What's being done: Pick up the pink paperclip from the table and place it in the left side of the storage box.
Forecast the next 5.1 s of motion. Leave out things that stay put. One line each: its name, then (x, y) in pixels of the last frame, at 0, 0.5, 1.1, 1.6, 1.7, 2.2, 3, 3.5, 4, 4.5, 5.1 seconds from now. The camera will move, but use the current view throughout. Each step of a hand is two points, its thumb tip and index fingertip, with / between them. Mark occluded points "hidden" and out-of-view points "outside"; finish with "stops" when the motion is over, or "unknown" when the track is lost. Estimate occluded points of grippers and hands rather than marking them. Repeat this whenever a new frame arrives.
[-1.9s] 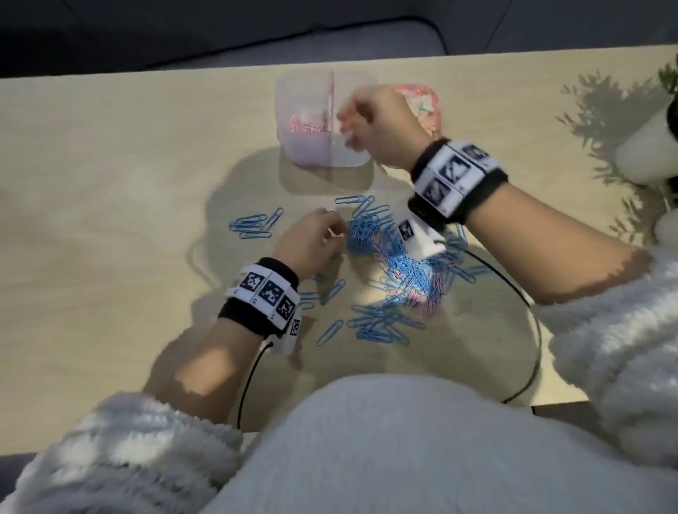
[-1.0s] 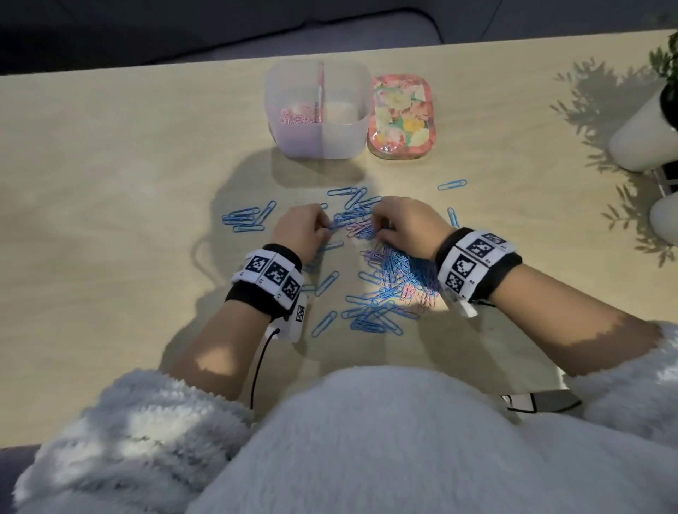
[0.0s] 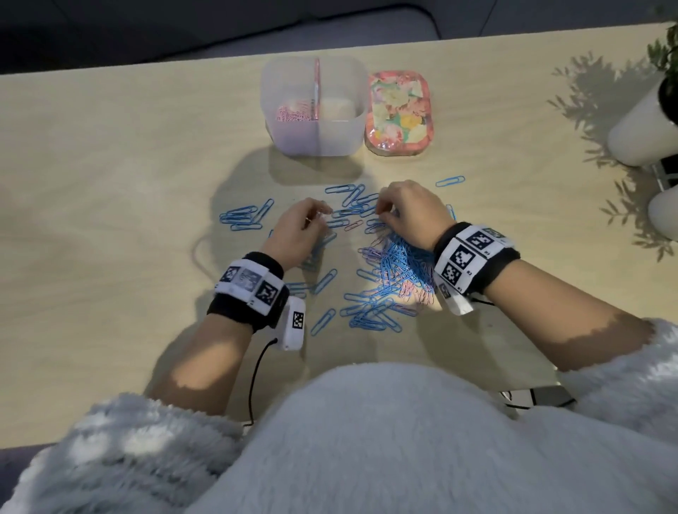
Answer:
pink paperclip: (353, 226) (351, 227) (400, 200) (401, 203) (399, 205) (413, 198) hidden hidden hidden hidden hidden
pink paperclip: hidden hidden hidden hidden hidden hidden (368, 252) (363, 253) (354, 251) hidden hidden
left hand: (321, 216)/(330, 214) (328, 242)/(314, 239) (330, 225)/(317, 226) (328, 215)/(337, 212) (341, 205)/(343, 212) (347, 212)/(347, 218) (326, 221)/(326, 222) (353, 245)/(352, 245) (356, 248)/(350, 244) (341, 179)/(336, 181) (293, 91)/(300, 101)
right hand: (386, 214)/(381, 215) (359, 226)/(361, 221) (403, 201)/(398, 211) (388, 218)/(392, 212) (389, 218)/(392, 217) (402, 205)/(402, 207) (388, 235)/(388, 239) (385, 228)/(384, 233) (388, 207)/(390, 220) (386, 232)/(387, 225) (344, 121)/(348, 127)

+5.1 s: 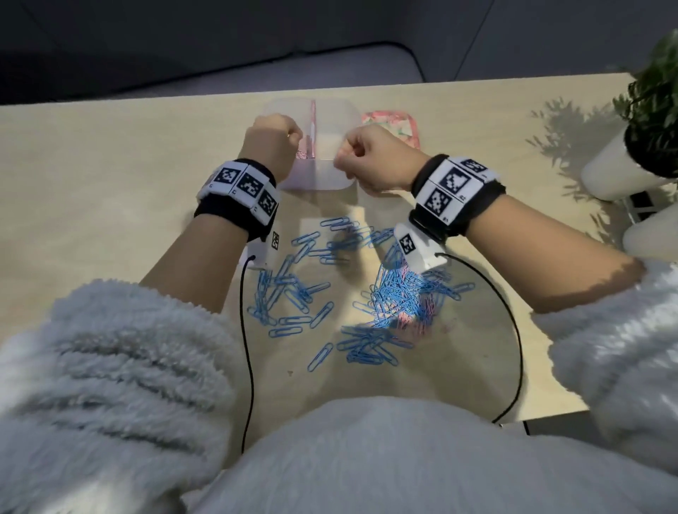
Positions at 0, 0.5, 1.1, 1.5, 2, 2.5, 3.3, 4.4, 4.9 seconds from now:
pink paperclip: hidden hidden hidden hidden (395, 269) (372, 250) hidden hidden hidden
small bunch of pink paperclips: hidden hidden hidden (405, 244) (417, 251) (436, 245) (450, 235) (461, 255) (483, 253)
left hand: (290, 131)/(297, 140) (331, 218)/(328, 216) (352, 225)/(354, 223) (382, 281)/(373, 272) (399, 270)/(386, 266) (370, 235)/(380, 239) (404, 246)/(401, 240) (403, 219)/(410, 224) (407, 223)/(400, 225)
right hand: (341, 161)/(345, 168) (316, 133)/(308, 134) (409, 293)/(393, 290) (425, 247)/(405, 243) (423, 263)/(423, 257) (437, 235)/(431, 240) (454, 239)/(448, 247) (457, 262)/(457, 247) (485, 247)/(476, 247)

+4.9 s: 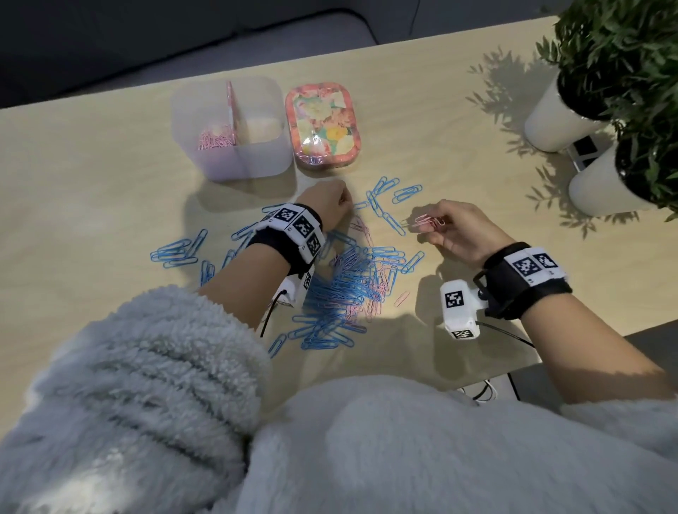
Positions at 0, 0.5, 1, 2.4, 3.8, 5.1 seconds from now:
small bunch of pink paperclips: (426, 221) (382, 198) (332, 171) hidden hidden hidden
left hand: (349, 201)/(344, 203) (360, 227)/(357, 218) (328, 205)/(322, 205) (210, 111)/(211, 107) (323, 246)/(318, 243) (338, 214)/(335, 205)
right hand: (427, 216)/(418, 216) (361, 234)/(375, 238) (337, 185)/(349, 187) (410, 236)/(390, 240) (355, 252)/(353, 243) (355, 260)/(354, 256)

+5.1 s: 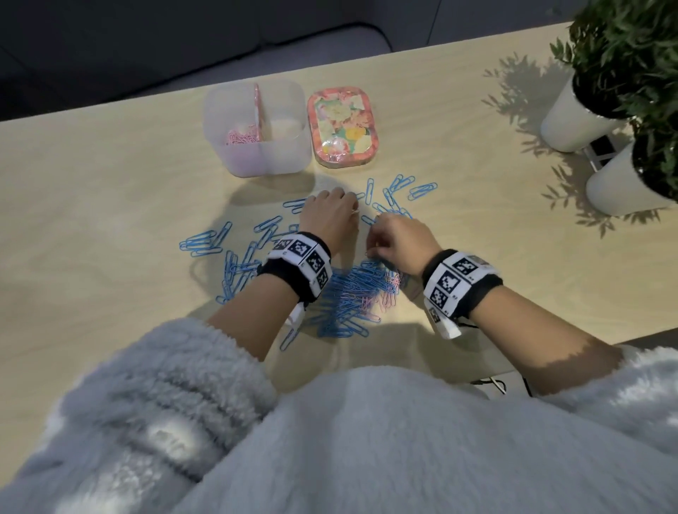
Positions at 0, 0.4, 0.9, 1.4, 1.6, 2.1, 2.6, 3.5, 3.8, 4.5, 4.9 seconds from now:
small bunch of pink paperclips: hidden hidden (421, 206) (391, 202) (381, 209) (353, 228) (323, 249) (297, 150) hidden hidden hidden
left hand: (355, 209)/(352, 201) (337, 214)/(336, 212) (315, 256)/(304, 261) (313, 276)/(307, 273) (300, 269)/(297, 272) (285, 238)/(278, 235) (299, 234)/(292, 230) (273, 226)/(275, 233) (224, 176)/(227, 185) (230, 129)/(239, 113) (361, 294)/(365, 280)
right hand: (370, 253)/(369, 250) (376, 251)/(369, 252) (423, 200)/(413, 199) (388, 209)/(391, 213) (387, 213)/(390, 218) (310, 255)/(321, 259) (320, 246)/(329, 254) (293, 139)/(286, 139) (237, 113)/(237, 105) (443, 218)/(429, 222) (410, 256)/(410, 247)

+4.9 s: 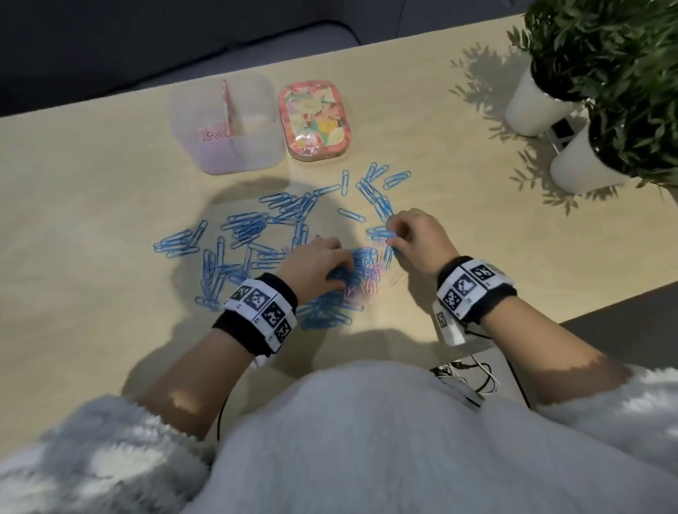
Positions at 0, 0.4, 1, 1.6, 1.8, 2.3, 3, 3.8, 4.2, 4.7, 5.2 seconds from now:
pile of blue and pink paperclips: (350, 276) (344, 284) (340, 295) stops
pink paperclip: hidden (418, 225) (415, 221) (412, 205) hidden hidden hidden hidden hidden hidden hidden
small bunch of pink paperclips: (372, 276) (372, 276) (372, 276) (372, 276) (372, 276) (369, 267) (325, 220) hidden hidden (333, 247) (310, 241)
left hand: (342, 283)/(346, 269) (332, 250)/(334, 251) (362, 230)/(359, 229) (340, 244)/(337, 234) (364, 236)/(359, 236) (379, 233)/(376, 236) (328, 199)/(327, 208) (356, 258)/(348, 259) (360, 257)/(355, 256) (335, 243)/(330, 261) (310, 243)/(313, 249)
right hand: (389, 243)/(388, 235) (424, 223)/(415, 219) (411, 230)/(415, 235) (423, 208)/(415, 203) (421, 209)/(418, 209) (435, 207)/(430, 216) (407, 232)/(398, 232) (387, 255)/(394, 258) (396, 259)/(399, 256) (394, 258)/(387, 257) (353, 282)/(345, 280)

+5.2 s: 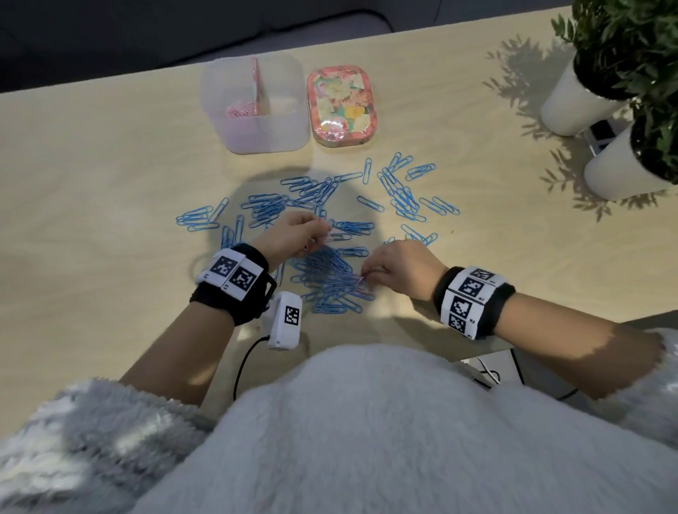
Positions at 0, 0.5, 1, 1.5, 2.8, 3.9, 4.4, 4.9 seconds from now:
pile of blue and pink paperclips: (331, 278) (331, 278) (331, 278) (331, 278) (329, 276) (321, 288) stops
small bunch of pink paperclips: (327, 225) (296, 188) (261, 148) (222, 103) hidden hidden hidden hidden
small bunch of pink paperclips: (362, 283) (362, 235) (353, 212) (290, 149) hidden hidden hidden hidden
left hand: (328, 228)/(330, 235) (223, 71)/(235, 86) (242, 85)/(250, 83) (307, 215)/(310, 213) (301, 270)/(301, 261) (297, 265)/(294, 261) (289, 251)/(284, 244) (268, 233)/(264, 234)
right hand: (366, 272)/(359, 269) (366, 236)/(375, 240) (348, 209)/(352, 216) (300, 156)/(307, 161) (357, 213)/(344, 212) (330, 254)/(328, 250) (360, 219)/(358, 224) (345, 233)/(350, 235)

